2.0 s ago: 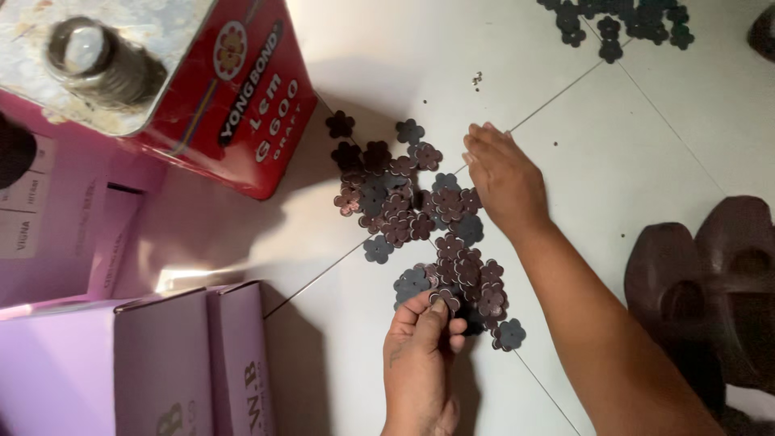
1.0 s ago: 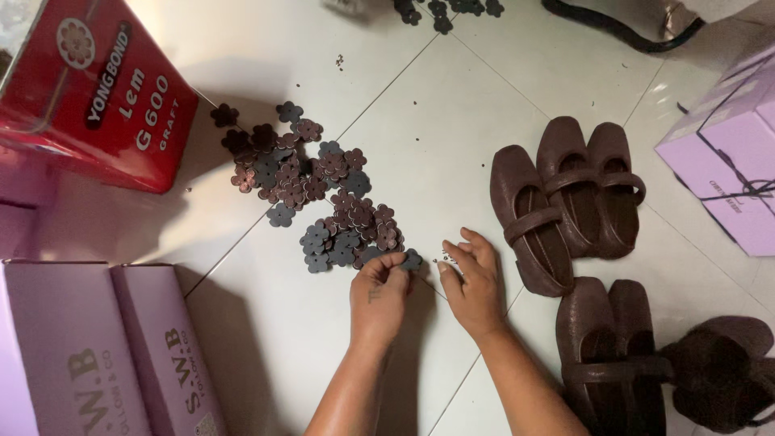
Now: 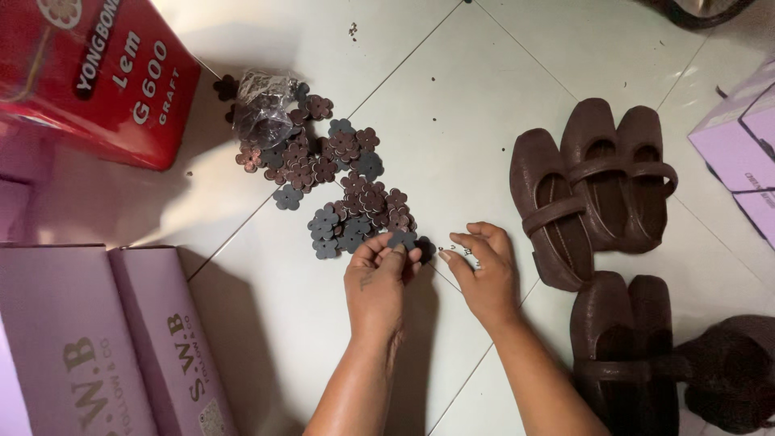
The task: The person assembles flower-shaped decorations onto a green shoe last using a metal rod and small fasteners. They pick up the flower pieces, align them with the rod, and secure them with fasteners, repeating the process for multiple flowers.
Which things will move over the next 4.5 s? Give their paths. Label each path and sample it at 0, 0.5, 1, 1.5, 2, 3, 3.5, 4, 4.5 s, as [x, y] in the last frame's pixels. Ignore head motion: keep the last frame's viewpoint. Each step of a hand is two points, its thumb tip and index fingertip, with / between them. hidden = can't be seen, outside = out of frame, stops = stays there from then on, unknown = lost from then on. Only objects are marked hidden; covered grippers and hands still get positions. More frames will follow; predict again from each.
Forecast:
dark leather flower piece: [402, 242] [417, 241] [428, 243] [436, 247] [436, 247] [447, 249] [453, 260] [457, 259] [448, 184]
left hand: [398, 248]/[397, 237] [410, 243]/[415, 237] [425, 248]/[430, 243] [428, 255]/[437, 254] [428, 254]/[438, 252] [436, 260]/[441, 248] [440, 265]/[451, 259] [439, 259]/[444, 255] [403, 255]/[393, 235]
right hand: [445, 256]/[453, 240] [453, 243]/[457, 238] [445, 253]/[443, 244] [443, 259]/[446, 243] [446, 262]/[445, 252] [457, 263]/[453, 257] [458, 266]/[464, 255] [461, 269]/[468, 252] [454, 193]/[455, 184]

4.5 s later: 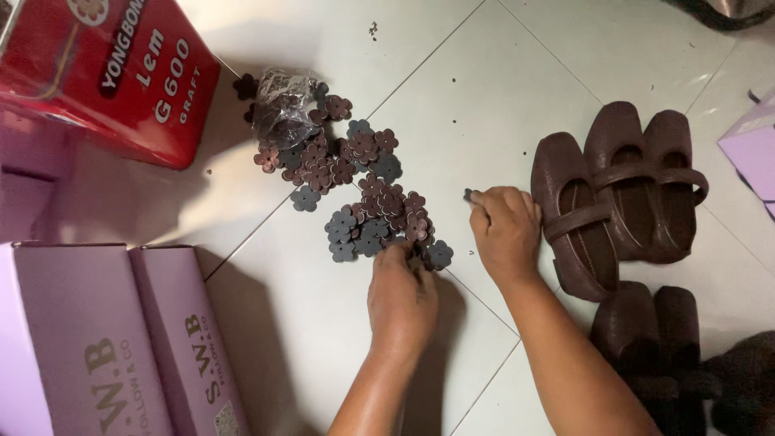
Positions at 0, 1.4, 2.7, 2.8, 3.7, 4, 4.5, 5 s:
dark leather flower piece: [440, 254] [445, 259] [463, 270] [464, 271] [473, 213] [472, 220] stops
left hand: [421, 269]/[410, 248] [438, 262]/[444, 266] [457, 276]/[463, 275] [456, 273]/[462, 276] [440, 261]/[434, 246] [431, 259]/[421, 245] [434, 254]/[421, 238] [415, 245]/[403, 222]
right hand: [473, 204]/[474, 196] [470, 261]/[471, 253] [467, 281]/[479, 264] [470, 279]/[481, 262] [482, 231]/[478, 222] [502, 240]/[502, 228] [488, 265]/[502, 243] [423, 127]/[454, 92]

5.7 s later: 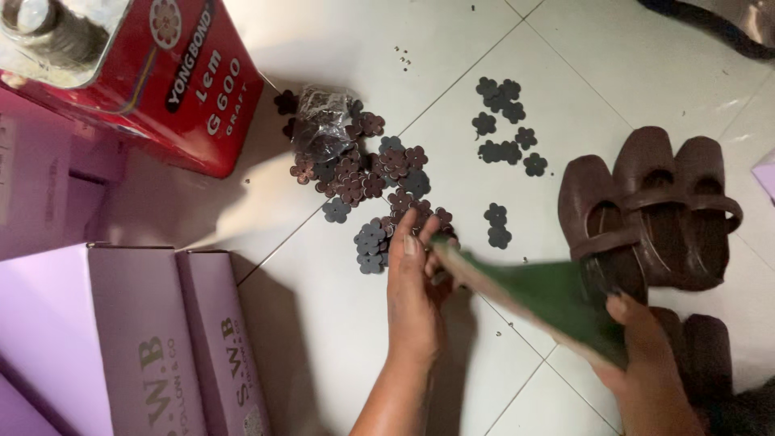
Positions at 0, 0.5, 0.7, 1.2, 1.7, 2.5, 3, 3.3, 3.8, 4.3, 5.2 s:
green shoe last: [545, 305] [542, 404] [521, 407] [522, 416] [522, 416] [522, 416] [522, 416] [522, 416] [522, 416] [531, 428] [524, 420]
thin metal rod: hidden hidden hidden [469, 240] [487, 325] [374, 252] [406, 247] [419, 252] [396, 327] [419, 291] [409, 265]
dark leather flower piece: [495, 214] [495, 214] [495, 214] [495, 214] [495, 214] [495, 214] [473, 226] [463, 253] [446, 303] stops
dark leather flower piece: [499, 237] [499, 237] [499, 237] [499, 237] [499, 237] [499, 237] [479, 269] [467, 288] [447, 319] [457, 324] [457, 324]
left hand: [407, 243]/[411, 216] [513, 345]/[497, 327] [494, 299]/[455, 264] [461, 271]/[446, 283] [450, 277]/[444, 281] [358, 248]/[370, 239] [411, 247]/[400, 231] [421, 249]/[418, 251] [392, 313]/[388, 310] [419, 283]/[412, 291] [390, 267]/[401, 256]
right hand: [583, 309]/[577, 307] [617, 400]/[598, 374] [606, 412]/[577, 386] [487, 216]/[494, 189] [485, 341]/[503, 328] [388, 273]/[404, 225] [460, 271]/[478, 220] [454, 337]/[456, 291] [444, 339]/[445, 291] outside/[520, 368] outside/[525, 379]

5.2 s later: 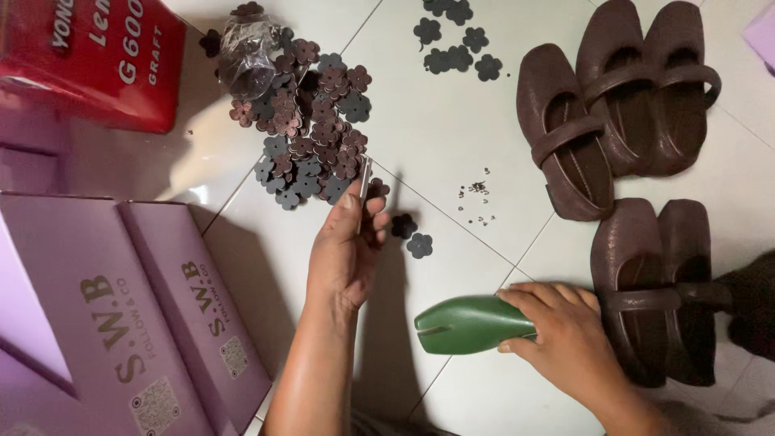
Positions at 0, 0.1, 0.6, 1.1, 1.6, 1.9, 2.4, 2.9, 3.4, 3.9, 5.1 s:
green shoe last: [487, 322] [487, 318] [517, 340] [506, 339] [495, 240] [461, 242] [488, 284] [487, 285] [486, 280] [483, 333] [483, 326]
thin metal rod: [363, 194] [363, 195] [381, 211] [392, 217] [412, 223] [406, 220] [401, 228] [409, 235] [415, 239] [339, 199] [356, 197]
left hand: [350, 200]/[362, 189] [362, 199]/[374, 185] [398, 214]/[394, 206] [404, 223]/[398, 224] [408, 231]/[414, 218] [407, 224]/[410, 213] [415, 234]/[410, 230] [408, 248]/[415, 238] [412, 253]/[422, 236] [355, 200]/[358, 207] [375, 198]/[379, 205]
right hand: [497, 348]/[500, 291] [492, 345]/[504, 288] [563, 341]/[553, 296] [524, 366]/[498, 308] [481, 296]/[507, 225] [444, 287]/[483, 223] [475, 320]/[516, 258] [472, 322]/[513, 258] [466, 323]/[511, 267] [461, 290]/[451, 267] [475, 79]/[477, 65]

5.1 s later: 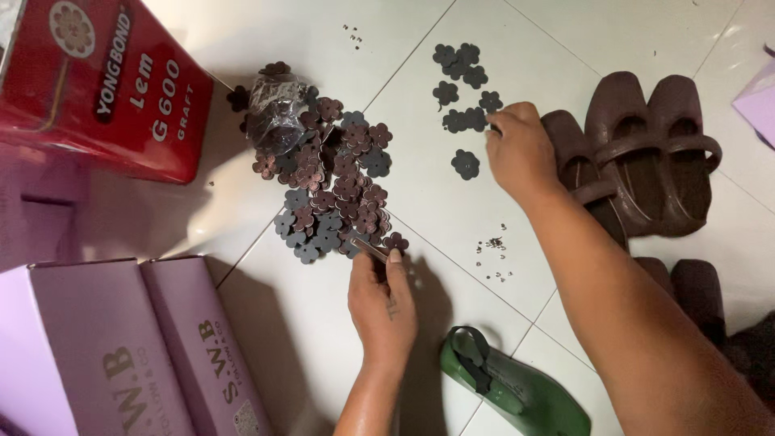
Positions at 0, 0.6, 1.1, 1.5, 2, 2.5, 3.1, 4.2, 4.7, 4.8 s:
green shoe last: [515, 390] [515, 390] [515, 390] [515, 390] [520, 373] [491, 328] [486, 374] stops
thin metal rod: [373, 251] [390, 255] [402, 258] [411, 261] [436, 270] [401, 253] [378, 251] [394, 254] [402, 259] [407, 259]
dark leather flower piece: [495, 125] [425, 267] [430, 273] [432, 271] [432, 271] [432, 271] [451, 213] [499, 189] stops
dark leather flower piece: [454, 121] [454, 121] [454, 121] [454, 121] [454, 121] [454, 121] [454, 121] [423, 268] stops
left hand: [393, 253]/[396, 259] [402, 255]/[399, 255] [414, 261]/[410, 263] [423, 265]/[413, 269] [428, 281]/[436, 258] [414, 261]/[410, 263] [388, 250]/[386, 257] [406, 257]/[403, 258] [412, 260]/[408, 264] [416, 264]/[409, 266]
right hand: [485, 137]/[486, 123] [434, 274]/[424, 257] [450, 281]/[443, 256] [474, 324]/[468, 293] [505, 412]/[503, 352] [479, 368]/[493, 310] [447, 255]/[449, 222] [458, 285]/[443, 248] stops

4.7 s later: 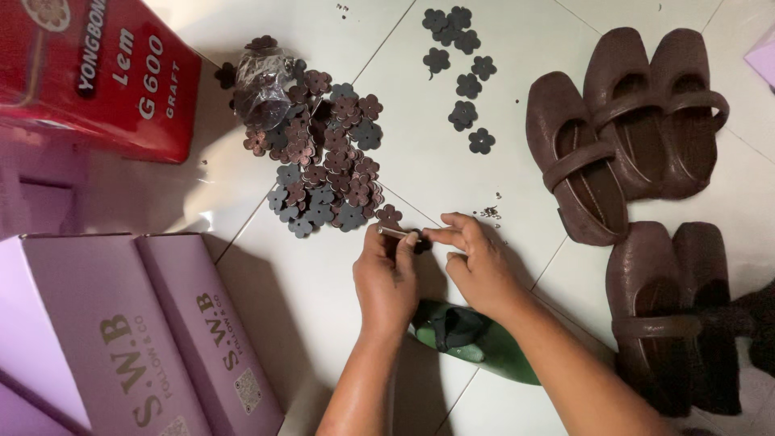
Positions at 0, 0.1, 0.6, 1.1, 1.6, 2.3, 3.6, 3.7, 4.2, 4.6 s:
green shoe last: [481, 343] [481, 343] [486, 345] [476, 277] [480, 344] [483, 340] [483, 340] [483, 340] [501, 346] [467, 282]
thin metal rod: [398, 234] [403, 234] [427, 240] [403, 234] [363, 225] [384, 226] [407, 234] [413, 236] [427, 238] [402, 232]
dark leather flower piece: [420, 241] [420, 240] [440, 209] [460, 177] [481, 144] stops
dark leather flower piece: hidden hidden hidden hidden hidden [467, 114] [423, 238] [428, 237] hidden hidden
left hand: [408, 235]/[404, 239] [412, 238]/[406, 241] [420, 254]/[425, 235] [414, 248]/[414, 240] [373, 224]/[376, 223] [394, 227]/[394, 233] [417, 238]/[415, 234] [420, 243]/[417, 233] [419, 248]/[425, 230] [414, 250]/[419, 236]
right hand: [456, 258]/[448, 219] [454, 260]/[444, 220] [488, 380]/[490, 309] [469, 312]/[484, 252] [448, 288]/[433, 260] [460, 121]/[473, 106] [441, 254]/[434, 241] [443, 260]/[436, 242] [498, 381]/[501, 308] [467, 324]/[484, 266]

